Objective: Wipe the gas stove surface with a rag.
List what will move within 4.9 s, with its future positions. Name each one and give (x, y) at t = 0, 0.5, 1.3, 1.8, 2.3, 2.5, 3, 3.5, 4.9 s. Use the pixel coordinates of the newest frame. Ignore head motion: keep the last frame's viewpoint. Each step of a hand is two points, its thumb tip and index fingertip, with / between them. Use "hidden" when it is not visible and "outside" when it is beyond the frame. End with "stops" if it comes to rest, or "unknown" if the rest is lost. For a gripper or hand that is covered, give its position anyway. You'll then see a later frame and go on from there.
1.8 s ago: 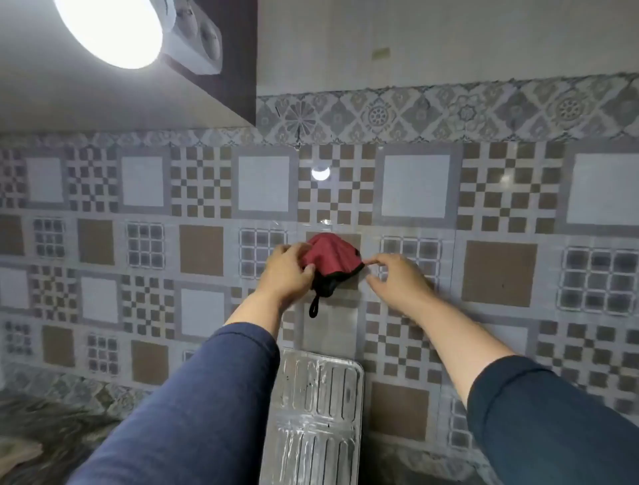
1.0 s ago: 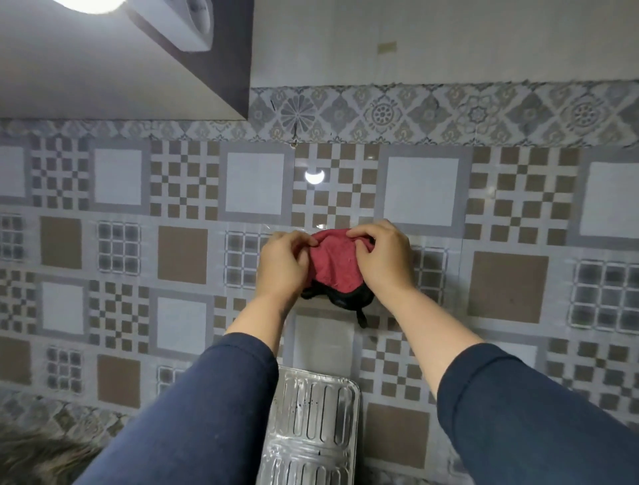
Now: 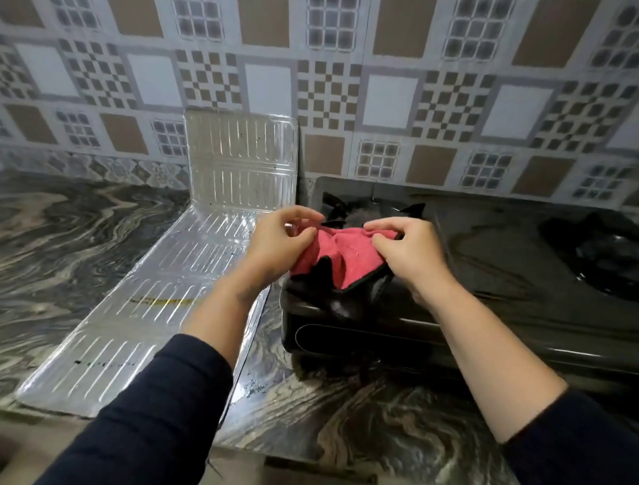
red and black rag: (344, 256) (353, 288) (366, 301) (466, 310) (505, 314) (515, 305) (513, 302) (611, 332) (605, 331)
left hand: (310, 230)/(323, 219) (298, 258)/(306, 246) (308, 274)/(311, 250) (375, 280)/(388, 267) (441, 258)/(444, 231) (446, 248)/(436, 220) (458, 255)/(432, 221) (544, 280)/(525, 248) (557, 272)/(527, 246)
right hand: (378, 236)/(359, 227) (313, 283)/(302, 262) (322, 287)/(328, 261) (429, 292)/(438, 268) (463, 291)/(481, 266) (474, 282)/(492, 261) (476, 283)/(482, 257) (570, 303)/(594, 288) (558, 299)/(586, 278)

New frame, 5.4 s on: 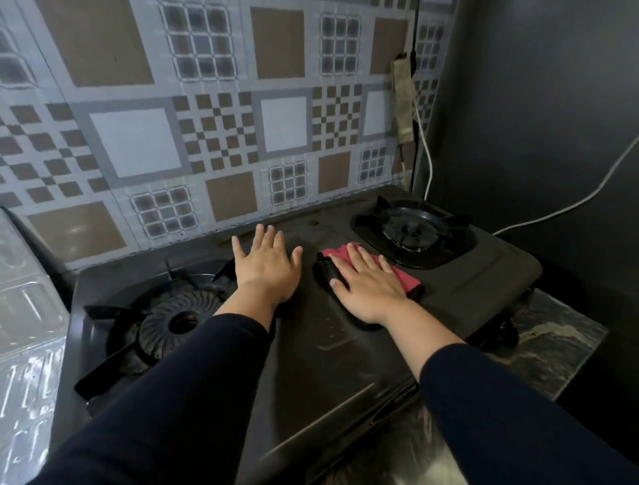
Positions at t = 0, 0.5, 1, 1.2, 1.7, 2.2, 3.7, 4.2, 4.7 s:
red and black rag: (366, 275) (316, 222) (299, 246) (304, 267) (320, 222) (348, 199) (335, 241) (443, 300) (522, 251)
left hand: (298, 244)/(278, 227) (289, 241)/(243, 220) (279, 228)/(242, 220) (250, 236)/(224, 224) (293, 215)/(264, 204) (325, 226)/(304, 211) (290, 258)/(285, 226) (376, 315)/(362, 275) (432, 290)/(412, 257)
right hand: (332, 276)/(333, 248) (294, 221)/(296, 205) (268, 253)/(263, 231) (272, 282)/(259, 257) (302, 220)/(300, 209) (339, 202)/(355, 184) (315, 247)/(302, 230) (432, 281)/(424, 263) (513, 238)/(511, 223)

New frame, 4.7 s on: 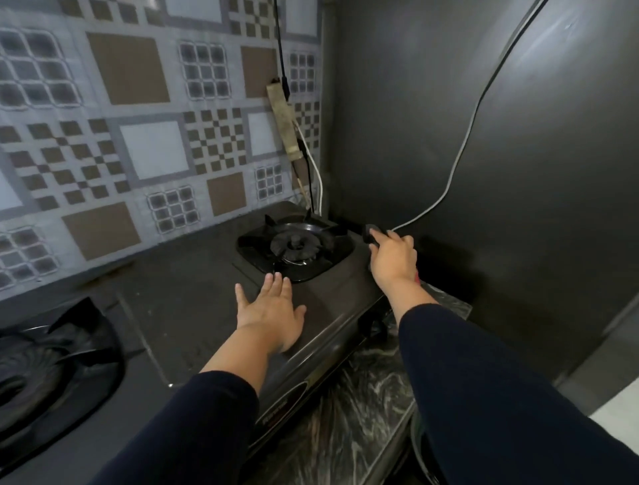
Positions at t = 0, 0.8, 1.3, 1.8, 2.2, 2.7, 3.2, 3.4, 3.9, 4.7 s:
red and black rag: (384, 252) (331, 301) (188, 303) (121, 270) (132, 269) (97, 279) outside outside (70, 287) (160, 322)
left hand: (301, 301)/(285, 272) (273, 302)/(254, 280) (120, 340)/(99, 305) (29, 325)/outside (8, 331)/outside outside outside outside outside outside
right hand: (374, 242)/(374, 229) (319, 293)/(313, 280) (177, 287)/(170, 282) (105, 272)/(100, 259) (97, 275)/(96, 260) (75, 301)/(64, 271) outside outside (45, 291)/(39, 282) (137, 333)/(126, 321)

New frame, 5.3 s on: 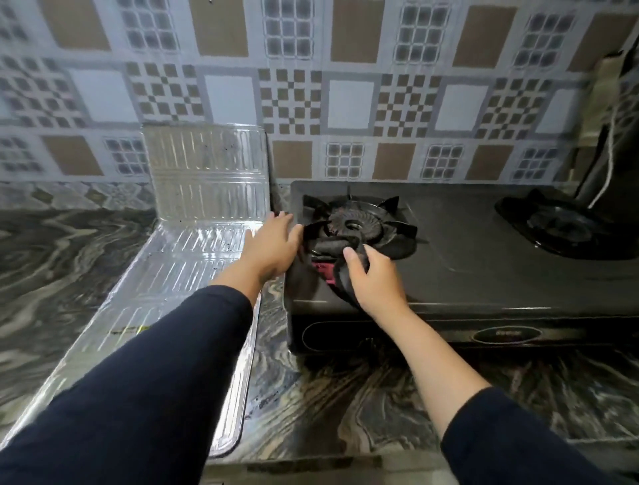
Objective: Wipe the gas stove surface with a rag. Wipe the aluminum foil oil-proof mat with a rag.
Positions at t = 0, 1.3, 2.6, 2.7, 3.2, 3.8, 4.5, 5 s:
red and black rag: (339, 265) (198, 402) (164, 344) (165, 343) (164, 343) (86, 406) (139, 318) (112, 366)
ribbed aluminum foil oil-proof mat: (195, 255) (195, 255) (195, 255) (195, 255) (195, 255) (195, 255) (204, 267) (193, 294)
left hand: (298, 224)/(289, 211) (99, 415)/(36, 434) (91, 417)/(32, 431) (85, 419)/(26, 431) outside outside (2, 401)/outside (37, 379)/(12, 368)
right hand: (346, 247)/(344, 252) (174, 432)/(155, 414) (141, 352)/(127, 344) (140, 354)/(125, 345) (139, 354)/(125, 345) (43, 436)/(21, 429) (108, 325)/(106, 312) (76, 378)/(65, 366)

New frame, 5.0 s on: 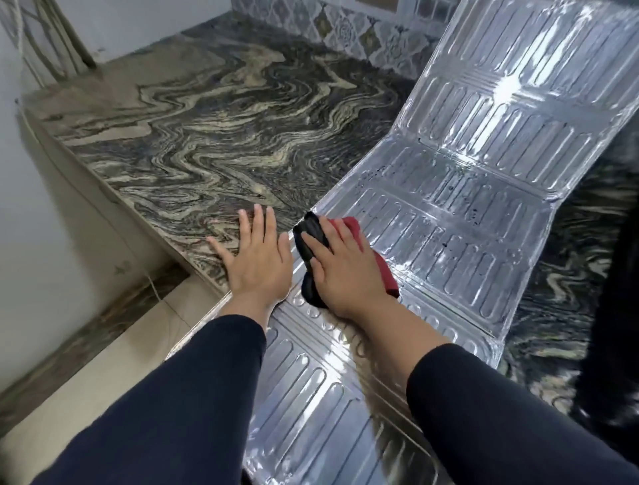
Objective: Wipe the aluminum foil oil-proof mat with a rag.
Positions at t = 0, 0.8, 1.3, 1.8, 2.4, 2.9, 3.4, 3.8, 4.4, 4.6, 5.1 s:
red and black rag: (341, 259) (374, 231) (422, 261) (408, 276) (466, 225) (417, 271) (362, 221) (411, 155) (466, 212) (471, 216) (500, 188)
ribbed aluminum foil oil-proof mat: (439, 222) (436, 220) (416, 226) (399, 227) (383, 242) (347, 304) (345, 304) (345, 313) (345, 311) (344, 312) (332, 331)
left hand: (283, 231)/(267, 205) (282, 232)/(273, 203) (266, 226)/(255, 196) (325, 218)/(308, 194) (311, 220)/(296, 194) (314, 202)/(300, 177) (307, 200)/(300, 176) (317, 196)/(299, 174) (320, 198)/(301, 176) (329, 188)/(298, 171) (379, 193)/(340, 162)
right hand: (314, 254)/(304, 231) (347, 226)/(338, 206) (392, 251)/(385, 227) (379, 274)/(368, 247) (440, 216)/(437, 195) (385, 262)/(378, 237) (339, 215)/(326, 197) (394, 149)/(386, 135) (439, 206)/(429, 185) (445, 207)/(438, 185) (477, 181)/(472, 163)

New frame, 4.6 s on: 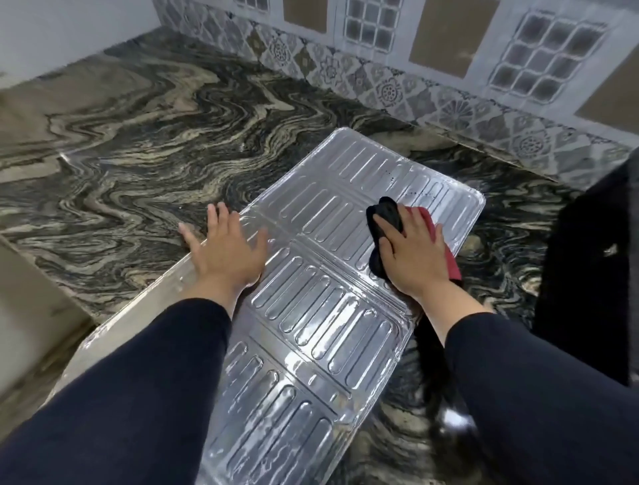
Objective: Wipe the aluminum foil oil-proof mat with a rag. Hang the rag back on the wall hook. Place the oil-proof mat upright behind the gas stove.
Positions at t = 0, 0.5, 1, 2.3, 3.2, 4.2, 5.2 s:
red and black rag: (409, 243) (437, 210) (372, 182) outside outside hidden hidden
ribbed aluminum foil oil-proof mat: (285, 360) (272, 382) (272, 382) (272, 382) hidden (268, 348) (223, 341)
left hand: (261, 225)/(230, 206) (316, 225)/(275, 193) (315, 222)/(272, 191) outside outside (168, 225)/(178, 215) (54, 261)/(63, 251)
right hand: (383, 236)/(376, 213) (414, 204)/(410, 186) (348, 177)/(341, 161) outside outside (254, 244)/(245, 220) (167, 220)/(167, 213)

